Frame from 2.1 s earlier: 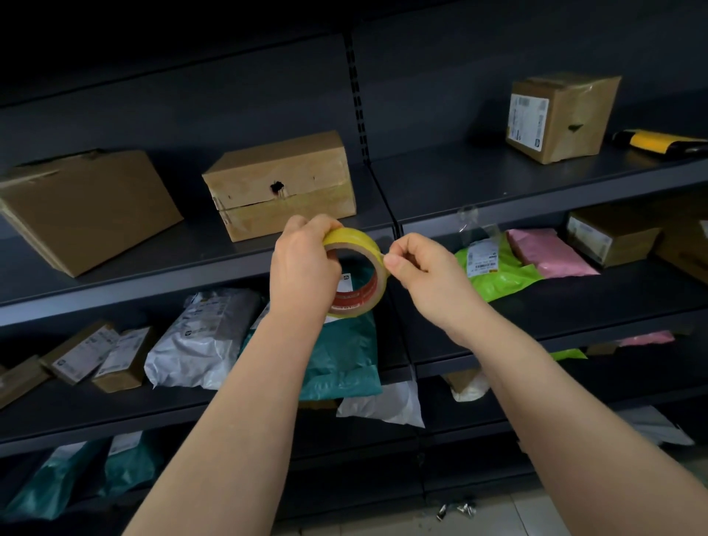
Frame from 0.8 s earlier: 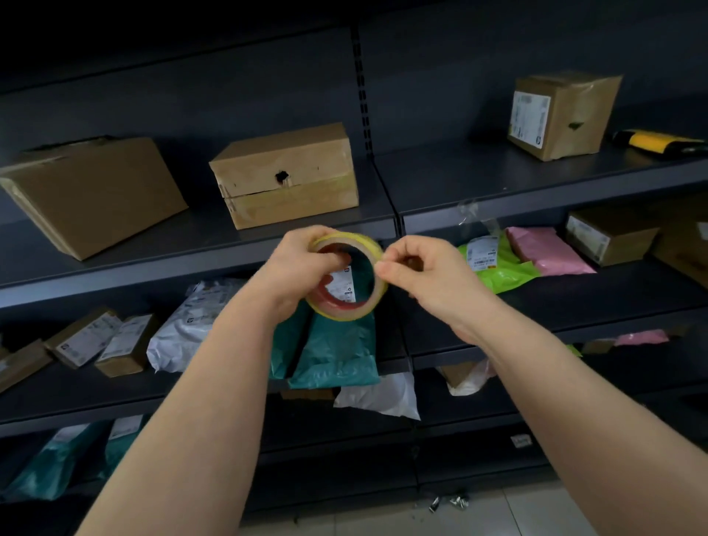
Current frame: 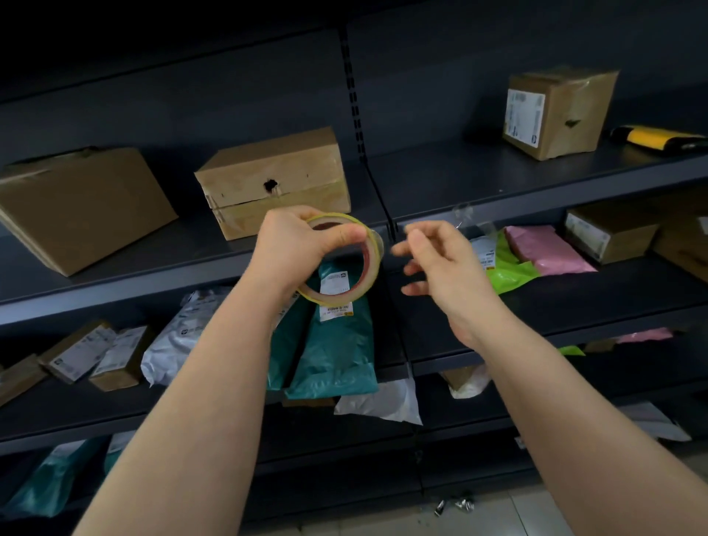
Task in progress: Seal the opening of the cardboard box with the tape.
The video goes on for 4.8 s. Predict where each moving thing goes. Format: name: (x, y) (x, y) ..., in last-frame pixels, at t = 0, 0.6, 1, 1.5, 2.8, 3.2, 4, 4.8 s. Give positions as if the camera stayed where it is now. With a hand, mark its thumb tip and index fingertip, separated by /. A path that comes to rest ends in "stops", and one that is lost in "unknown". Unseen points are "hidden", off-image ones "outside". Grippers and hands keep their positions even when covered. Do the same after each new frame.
yellow tape roll: (336, 261) (344, 261) (322, 256) (327, 269) (314, 284) (382, 196) (422, 166) (477, 151)
yellow and black utility knife: (658, 139) (658, 139) (658, 139) (658, 139) (658, 139) (658, 139) (658, 139) outside
left hand: (369, 226)/(344, 231) (375, 228)/(347, 225) (343, 237)/(307, 229) (352, 237)/(328, 240) (315, 269)/(336, 250) (389, 182)/(401, 158) (465, 110)/(468, 119) (488, 85)/(494, 104)
right hand: (406, 233)/(397, 233) (381, 254)/(383, 258) (390, 255)/(394, 259) (360, 260)/(362, 266) (405, 220)/(421, 237) (516, 107)/(503, 130) (484, 23)/(483, 40) (612, 103)/(633, 71)

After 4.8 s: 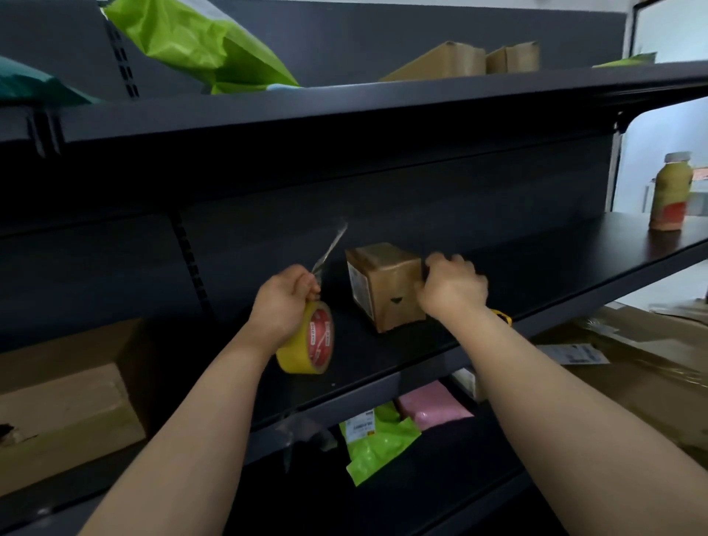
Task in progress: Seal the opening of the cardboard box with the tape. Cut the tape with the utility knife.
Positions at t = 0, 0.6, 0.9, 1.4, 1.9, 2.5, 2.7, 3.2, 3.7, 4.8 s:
yellow tape roll: (306, 338) (310, 336) (309, 333) (307, 347) (308, 346) (319, 347) (316, 339) (311, 344) (286, 336) (335, 305)
yellow and black utility knife: (501, 316) (473, 285) (424, 304) (375, 301) (356, 298) (359, 297) (363, 298) (363, 301) (384, 289) (479, 303)
left hand: (307, 274)/(315, 292) (301, 273)/(309, 280) (295, 273)/(302, 280) (302, 268)/(308, 283) (300, 274)/(308, 289) (306, 287)/(315, 285) (327, 312)/(324, 293) (317, 323)/(322, 312) (296, 318)/(298, 309) (362, 319)/(370, 291)
right hand: (422, 283)/(432, 255) (474, 289)/(478, 272) (422, 330)/(406, 280) (365, 311)/(339, 276) (350, 304)/(325, 276) (353, 307)/(331, 279) (358, 308)/(339, 278) (357, 311)/(333, 279) (380, 300)/(377, 256) (365, 306)/(366, 293)

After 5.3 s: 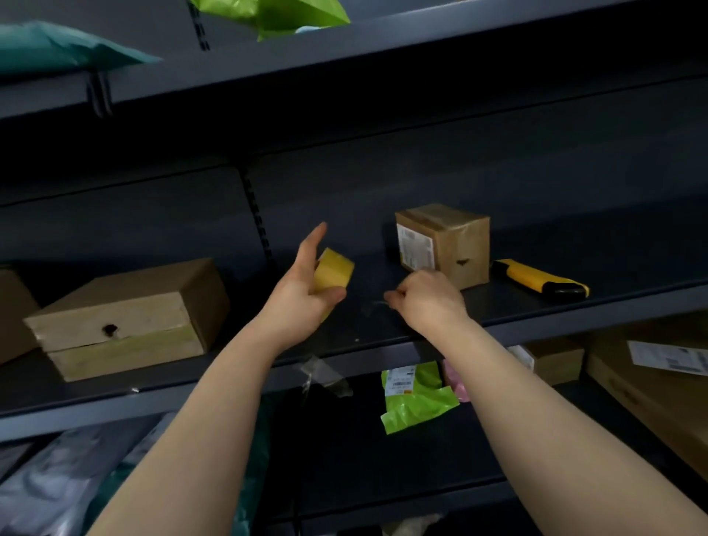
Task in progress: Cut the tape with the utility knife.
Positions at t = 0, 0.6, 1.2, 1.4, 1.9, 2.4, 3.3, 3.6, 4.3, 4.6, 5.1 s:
yellow tape roll: (330, 280) (285, 292) (272, 316) (279, 310) (265, 314) (251, 329) (323, 314) (352, 297) (504, 236) (536, 222) (539, 224)
scrap of clear tape: (382, 303) (354, 320) (354, 322) (362, 319) (295, 361) (301, 361) (363, 370) (415, 334) (580, 259) stops
left hand: (342, 287)/(325, 219) (295, 312)/(278, 235) (279, 339)/(271, 253) (284, 331)/(278, 248) (272, 334)/(261, 256) (257, 349)/(249, 269) (333, 332)/(318, 257) (361, 317)/(347, 245) (518, 255)/(501, 183) (553, 244)/(533, 177) (556, 244)/(536, 178)
right hand: (382, 292)/(396, 304) (364, 277)/(341, 255) (375, 304)/(391, 288) (366, 310)/(396, 309) (317, 360)/(310, 374) (306, 365)/(339, 371) (371, 351)/(367, 356) (414, 336)/(396, 328) (576, 247)/(573, 282) (583, 261)/(596, 262) (578, 256)/(586, 249)

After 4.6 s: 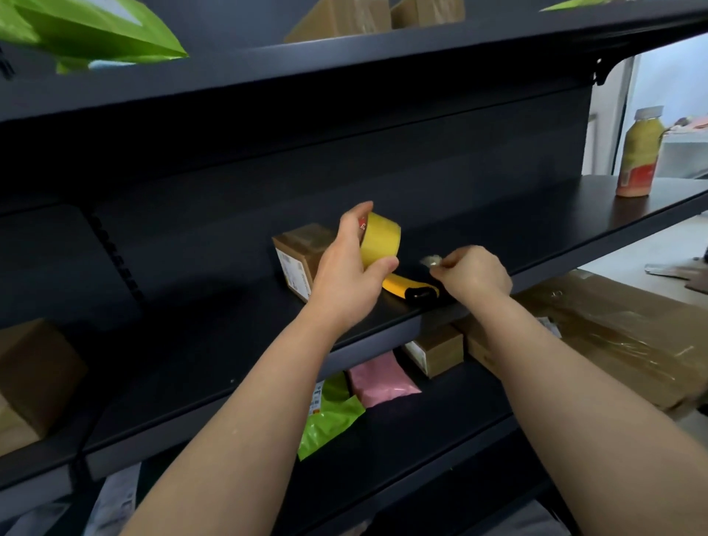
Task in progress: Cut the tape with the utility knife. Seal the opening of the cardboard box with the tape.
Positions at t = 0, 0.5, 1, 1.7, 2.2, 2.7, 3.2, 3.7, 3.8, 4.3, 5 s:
yellow tape roll: (378, 241) (381, 242) (376, 249) (261, 314) (27, 429) outside outside outside outside outside outside
scrap of clear tape: (431, 262) (429, 260) (422, 273) (401, 284) hidden hidden hidden hidden hidden hidden hidden
left hand: (394, 259)/(370, 200) (398, 258)/(373, 202) (395, 266)/(369, 210) (278, 334)/(234, 269) (45, 451)/outside outside outside outside outside outside outside
right hand: (432, 266)/(443, 265) (429, 261)/(436, 254) (430, 258)/(427, 252) (289, 321)/(261, 288) (48, 386)/(52, 386) outside outside outside outside (21, 398)/(32, 403) (29, 395)/(51, 387)

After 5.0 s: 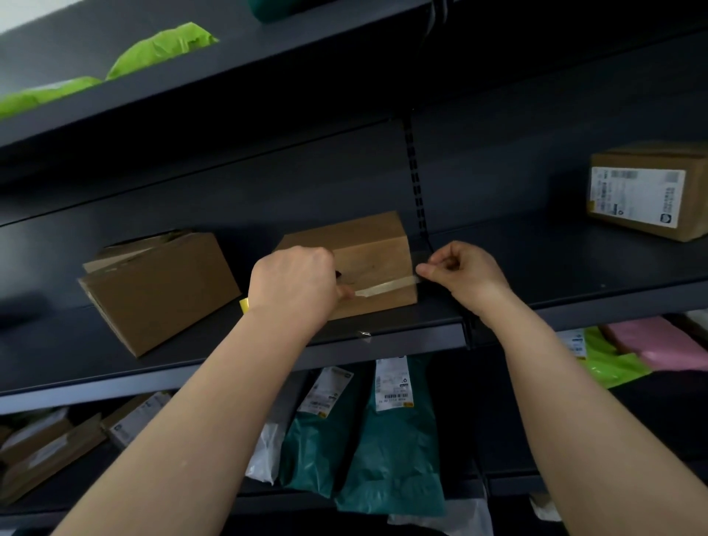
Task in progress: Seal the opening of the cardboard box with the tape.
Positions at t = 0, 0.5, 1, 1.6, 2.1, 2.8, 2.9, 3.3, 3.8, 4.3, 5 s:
yellow tape roll: (248, 305) (255, 302) (257, 301) (260, 299) (256, 303) (286, 311) (278, 316) (242, 316) (216, 312) (236, 282) (198, 282)
cardboard box with a hole by its seam: (352, 264) (347, 264) (348, 264) (343, 263) (341, 263) (325, 277) (320, 283) (309, 289) (320, 288) (329, 284) (329, 284)
left hand: (354, 283)/(317, 279) (357, 280)/(326, 275) (359, 280)/(326, 275) (362, 278)/(327, 269) (353, 276)/(323, 267) (293, 323)/(304, 289) (287, 327)/(296, 290) (276, 327)/(240, 289) (247, 321)/(240, 279) (269, 288)/(252, 247) (232, 289)/(213, 243)
right hand: (414, 265)/(428, 263) (411, 259)/(425, 245) (431, 253)/(426, 250) (401, 277)/(408, 239) (393, 290)/(355, 210) (347, 300)/(325, 247) (345, 306)/(321, 253) (350, 312)/(321, 259) (351, 299)/(339, 248) (301, 341)/(336, 290) (309, 324)/(302, 308)

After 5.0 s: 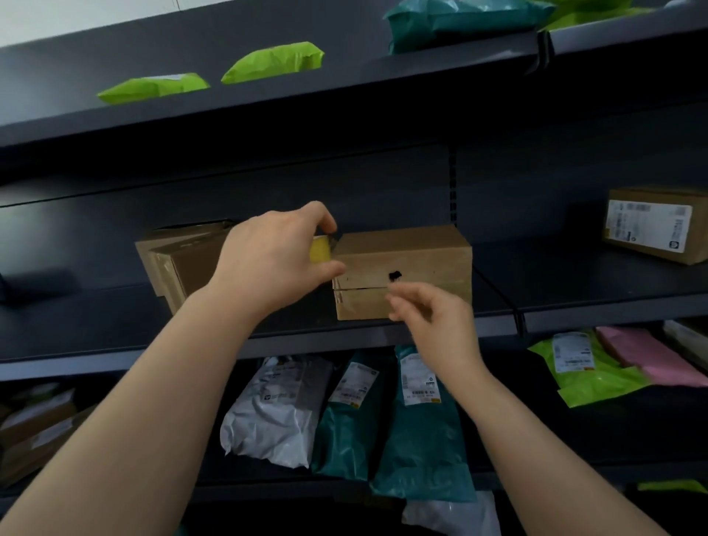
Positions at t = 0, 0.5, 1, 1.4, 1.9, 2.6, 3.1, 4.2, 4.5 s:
yellow tape roll: (319, 250) (320, 293) (342, 300) (274, 302) (277, 304) hidden hidden (280, 299) (282, 299)
left hand: (350, 258)/(333, 219) (356, 301)/(331, 273) (377, 300)/(353, 270) (379, 289)/(341, 256) (377, 286)/(338, 264) (375, 281)/(336, 256) (375, 280)/(337, 249) (373, 278)/(337, 249) (370, 277)/(337, 243)
right hand: (395, 299)/(389, 286) (463, 289)/(465, 290) (489, 286)/(489, 287) (481, 279)/(485, 276) (471, 280)/(480, 276) (471, 272)/(488, 248) (481, 258)/(476, 265) (450, 271)/(438, 223) (412, 291)/(398, 236)

